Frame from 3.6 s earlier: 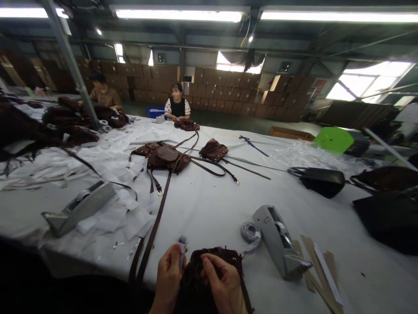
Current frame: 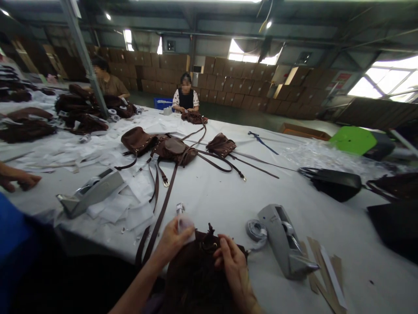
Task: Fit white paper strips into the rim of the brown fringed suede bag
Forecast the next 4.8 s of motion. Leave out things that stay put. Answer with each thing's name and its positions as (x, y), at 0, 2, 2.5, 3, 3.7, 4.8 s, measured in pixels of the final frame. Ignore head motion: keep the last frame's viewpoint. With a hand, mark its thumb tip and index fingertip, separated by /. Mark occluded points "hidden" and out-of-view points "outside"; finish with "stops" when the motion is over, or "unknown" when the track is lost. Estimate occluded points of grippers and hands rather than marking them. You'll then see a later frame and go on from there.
brown fringed suede bag: (201, 277) (219, 250) (207, 277) (211, 282) (205, 279) (210, 276)
white paper wrapping sheet: (185, 228) (205, 245) (186, 233) (197, 249) (195, 238) (193, 250)
left hand: (198, 228)/(194, 229) (209, 244)/(207, 249) (190, 220)/(195, 227) (198, 236)/(193, 246) (198, 222)/(193, 231) (202, 231)/(203, 250)

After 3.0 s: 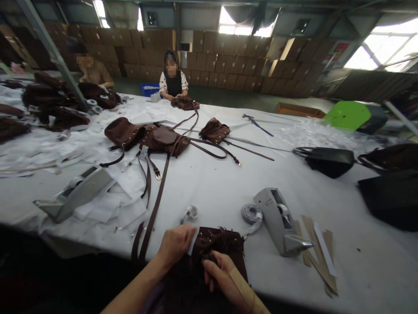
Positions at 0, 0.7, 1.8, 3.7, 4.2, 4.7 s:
white paper wrapping sheet: (193, 240) (191, 228) (188, 242) hidden hidden (194, 306)
left hand: (193, 227)/(190, 237) (193, 213)/(189, 222) (196, 222)/(199, 240) unknown
right hand: (204, 258)/(206, 268) (218, 250)/(218, 247) (208, 231)/(214, 238) unknown

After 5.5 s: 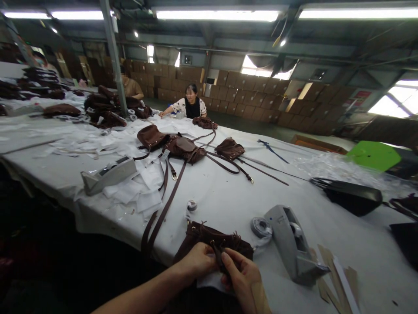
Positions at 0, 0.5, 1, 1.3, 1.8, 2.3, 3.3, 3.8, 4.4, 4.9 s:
brown fringed suede bag: (214, 257) (215, 260) (215, 263) (214, 268) (213, 268) (215, 272) (213, 273) (211, 268) (212, 281) (211, 278)
white paper wrapping sheet: hidden hidden (222, 271) (215, 269) (212, 266) (208, 270) (205, 264) (212, 270) (210, 268) (210, 264)

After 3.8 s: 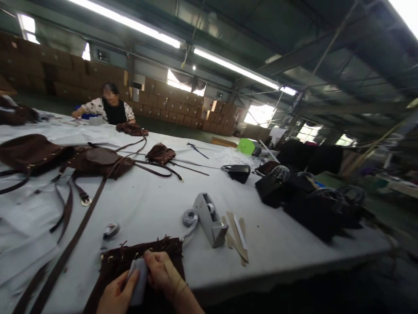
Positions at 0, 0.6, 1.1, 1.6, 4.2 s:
brown fringed suede bag: (137, 277) (138, 290) (135, 288) (136, 289) (141, 285)
white paper wrapping sheet: (138, 279) (135, 278) (134, 274) (129, 274) (134, 283)
left hand: (139, 267)/(140, 271) (135, 260)/(137, 274) (135, 257)/(142, 260) (128, 267)/(134, 263) (138, 278)/(137, 280)
right hand: (191, 239)/(184, 250) (139, 247)/(145, 265) (136, 260)/(137, 272) (131, 262)/(137, 272) unknown

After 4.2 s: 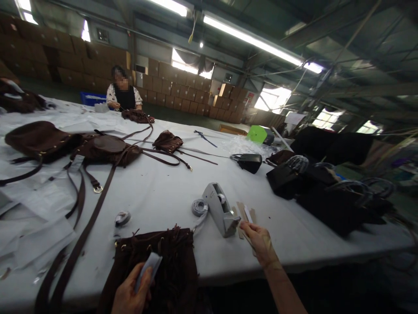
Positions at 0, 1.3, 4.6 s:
brown fringed suede bag: (155, 272) (150, 281) (155, 277)
left hand: (153, 267)/(152, 267) (150, 270)/(156, 264) (147, 273)/(153, 275)

